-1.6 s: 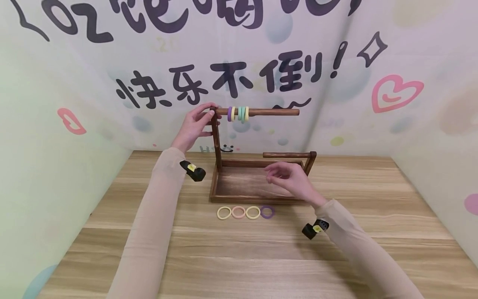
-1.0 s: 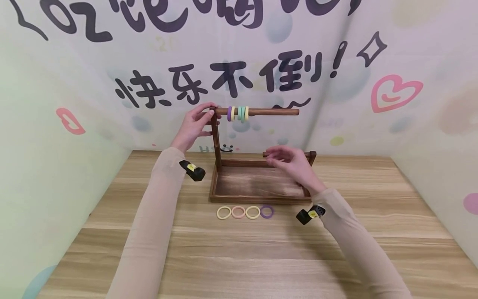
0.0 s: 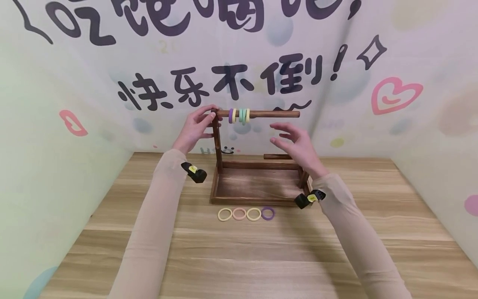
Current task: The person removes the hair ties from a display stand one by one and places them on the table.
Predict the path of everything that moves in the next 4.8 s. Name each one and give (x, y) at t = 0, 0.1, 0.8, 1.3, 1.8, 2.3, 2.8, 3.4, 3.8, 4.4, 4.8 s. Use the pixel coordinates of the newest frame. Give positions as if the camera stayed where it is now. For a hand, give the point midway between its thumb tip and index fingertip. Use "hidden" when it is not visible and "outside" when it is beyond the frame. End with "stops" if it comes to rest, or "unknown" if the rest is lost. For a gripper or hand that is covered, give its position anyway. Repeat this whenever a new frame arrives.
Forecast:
pale yellow hair tie: (248, 115) (248, 115) (248, 115) (248, 115) (248, 115) (248, 115) (248, 115) (250, 113) (253, 113) (262, 113) (267, 113)
right hand: (270, 132) (271, 128) (260, 113) (254, 106) (249, 110) (247, 114) (247, 114) (249, 114) (252, 113) (260, 112) (265, 112)

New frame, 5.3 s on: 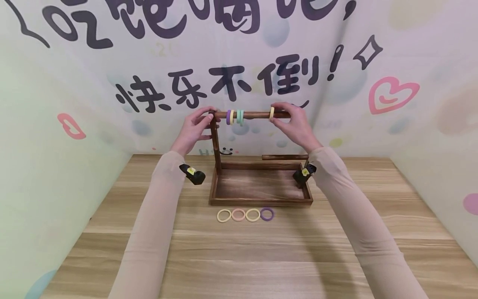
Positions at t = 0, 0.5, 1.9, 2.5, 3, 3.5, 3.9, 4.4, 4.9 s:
pale yellow hair tie: (272, 113) (280, 113) (300, 115) (308, 125) (310, 132) (309, 135) (307, 137) (304, 142) (302, 152)
right hand: (270, 113) (278, 113) (299, 114) (307, 123) (309, 131) (310, 135) (308, 138) (305, 143) (302, 152)

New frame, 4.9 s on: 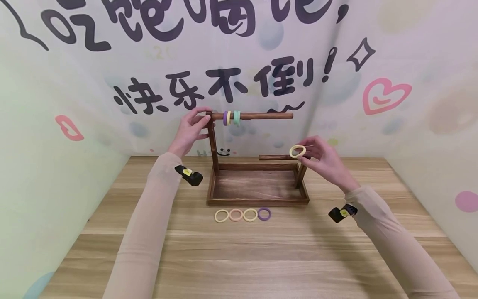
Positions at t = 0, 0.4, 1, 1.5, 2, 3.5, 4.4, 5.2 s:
pale yellow hair tie: (297, 152) (293, 161) (288, 177) (282, 193) (279, 207) (277, 212) stops
right hand: (298, 152) (294, 162) (289, 178) (283, 194) (280, 207) (278, 212) (281, 208) (278, 187)

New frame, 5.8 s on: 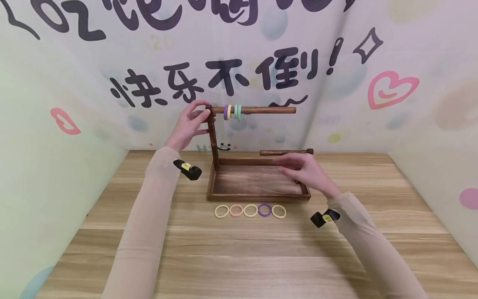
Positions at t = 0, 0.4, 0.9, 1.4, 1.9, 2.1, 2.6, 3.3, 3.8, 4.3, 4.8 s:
right hand: (276, 166) (271, 156) (270, 141) (265, 124) (253, 113) (247, 112) (240, 113) stops

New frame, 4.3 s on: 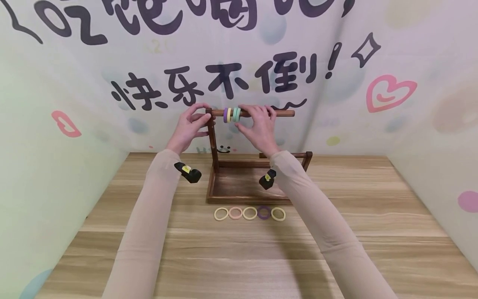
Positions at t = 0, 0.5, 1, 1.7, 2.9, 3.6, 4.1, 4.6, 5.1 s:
mint green hair tie: (238, 114) (240, 113) (244, 113) (252, 112) (271, 113) (283, 112) (290, 113) (295, 113) (300, 115)
right hand: (236, 115) (238, 113) (243, 113) (249, 113) (268, 113) (280, 113) (287, 113) (293, 112) (299, 114)

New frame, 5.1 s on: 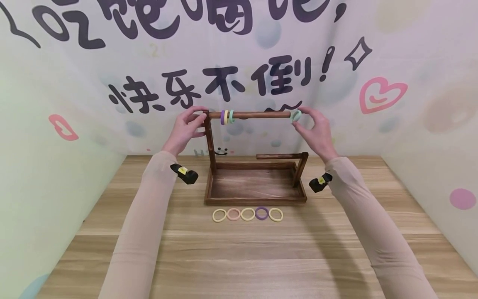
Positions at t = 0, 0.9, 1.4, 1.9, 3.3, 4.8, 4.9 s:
mint green hair tie: (296, 116) (301, 124) (299, 128) (302, 135) (309, 160) (298, 191) (296, 193)
right hand: (295, 116) (299, 124) (299, 128) (301, 135) (308, 160) (297, 191) (296, 194)

